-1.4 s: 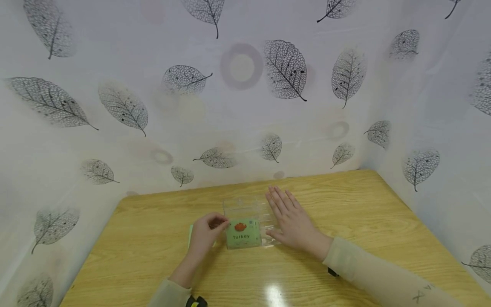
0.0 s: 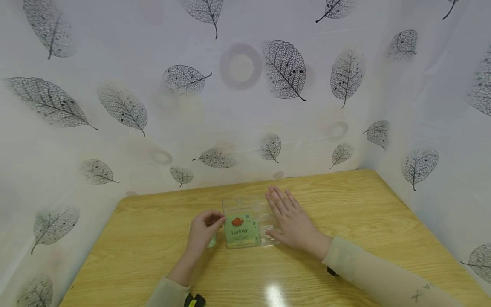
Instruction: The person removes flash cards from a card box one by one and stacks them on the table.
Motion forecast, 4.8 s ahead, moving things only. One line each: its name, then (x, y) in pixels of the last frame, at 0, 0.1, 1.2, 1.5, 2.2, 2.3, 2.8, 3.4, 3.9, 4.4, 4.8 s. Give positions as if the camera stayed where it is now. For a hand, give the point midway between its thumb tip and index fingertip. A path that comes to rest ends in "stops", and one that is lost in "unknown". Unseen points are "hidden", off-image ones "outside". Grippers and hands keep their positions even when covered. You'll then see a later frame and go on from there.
green turkey flash card: (239, 228) (239, 228) (235, 225) (232, 224) (229, 224) (229, 224) (226, 224) (223, 225) (219, 226) (213, 226) (209, 227)
left hand: (224, 219) (224, 219) (220, 215) (218, 215) (215, 214) (215, 215) (212, 215) (208, 215) (205, 215) (199, 215) (194, 215)

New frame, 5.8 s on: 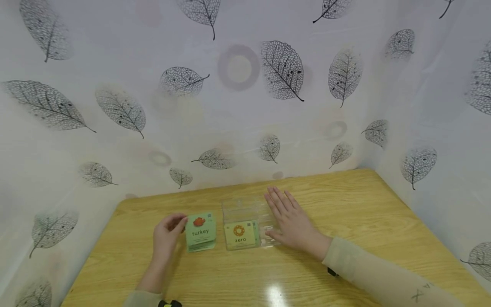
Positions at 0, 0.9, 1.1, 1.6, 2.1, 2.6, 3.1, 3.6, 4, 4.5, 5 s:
green turkey flash card: (200, 229) (199, 232) (199, 232) (199, 232) (198, 234) (199, 235) (201, 240) stops

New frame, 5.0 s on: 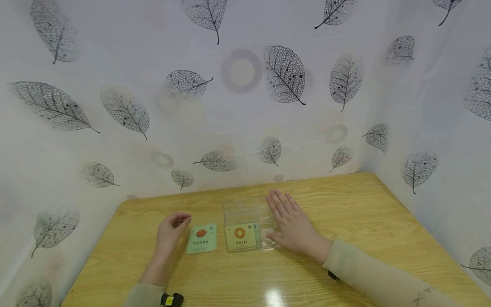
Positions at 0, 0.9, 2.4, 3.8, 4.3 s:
left hand: (189, 219) (196, 219) (212, 224) (224, 227) (225, 227)

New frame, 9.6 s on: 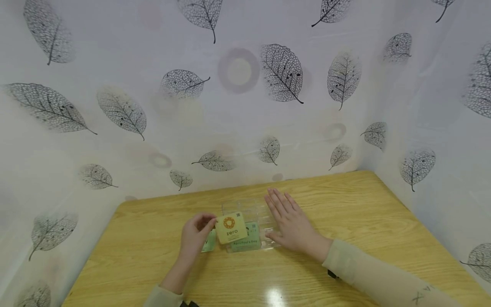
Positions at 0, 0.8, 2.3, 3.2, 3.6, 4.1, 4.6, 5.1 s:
yellow zero flash card: (232, 228) (226, 229) (217, 228) (211, 229) (209, 228) (205, 229) (203, 230) (200, 230)
left hand: (216, 220) (211, 220) (201, 219) (195, 220) (192, 220) (189, 219) (186, 219) (185, 220)

